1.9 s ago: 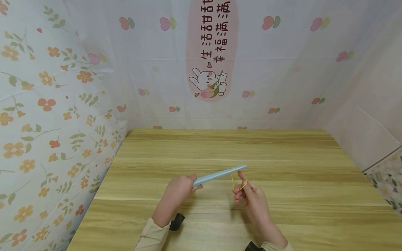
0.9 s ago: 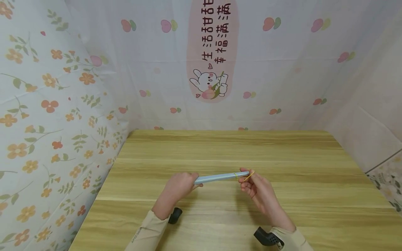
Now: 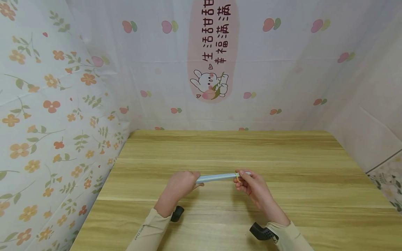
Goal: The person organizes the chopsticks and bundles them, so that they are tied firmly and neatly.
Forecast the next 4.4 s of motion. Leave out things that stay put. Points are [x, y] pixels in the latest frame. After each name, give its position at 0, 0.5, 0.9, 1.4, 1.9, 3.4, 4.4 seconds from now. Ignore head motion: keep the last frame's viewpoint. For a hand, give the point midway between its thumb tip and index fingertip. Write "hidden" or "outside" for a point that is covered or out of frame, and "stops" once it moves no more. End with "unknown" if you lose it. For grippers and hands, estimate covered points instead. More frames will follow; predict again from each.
bundle of light blue chopsticks: [216, 177] [216, 177] [213, 172] [213, 171] [212, 170] [211, 163] [214, 165]
yellow rubber band: [237, 177] [236, 178] [234, 175] [234, 176] [232, 176] [236, 163] [238, 162]
left hand: [200, 185] [201, 185] [199, 180] [199, 179] [199, 178] [200, 174] [200, 172]
right hand: [240, 172] [239, 175] [240, 177] [238, 179] [235, 183] [243, 159] [242, 159]

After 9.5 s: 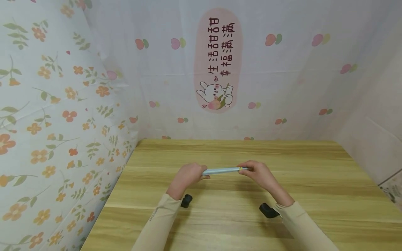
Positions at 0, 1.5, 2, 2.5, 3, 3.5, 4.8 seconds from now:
right hand: [241, 170] [242, 172] [240, 173] [236, 173] [232, 178] [241, 176] [232, 173]

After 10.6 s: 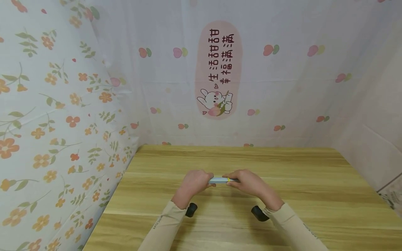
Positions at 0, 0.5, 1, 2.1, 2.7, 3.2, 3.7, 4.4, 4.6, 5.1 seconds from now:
bundle of light blue chopsticks: [224, 180] [225, 180] [226, 181] [226, 180] [226, 179] [224, 182] [223, 185] [222, 193] stops
yellow rubber band: [229, 180] [227, 180] [228, 181] [225, 180] [225, 179] [224, 182] [224, 185] [223, 193] stops
left hand: [214, 185] [215, 185] [215, 186] [216, 184] [216, 183] [215, 188] [217, 189] [214, 196] stops
right hand: [227, 182] [224, 180] [231, 185] [223, 181] [223, 179] [233, 185] [234, 188] [233, 195] stops

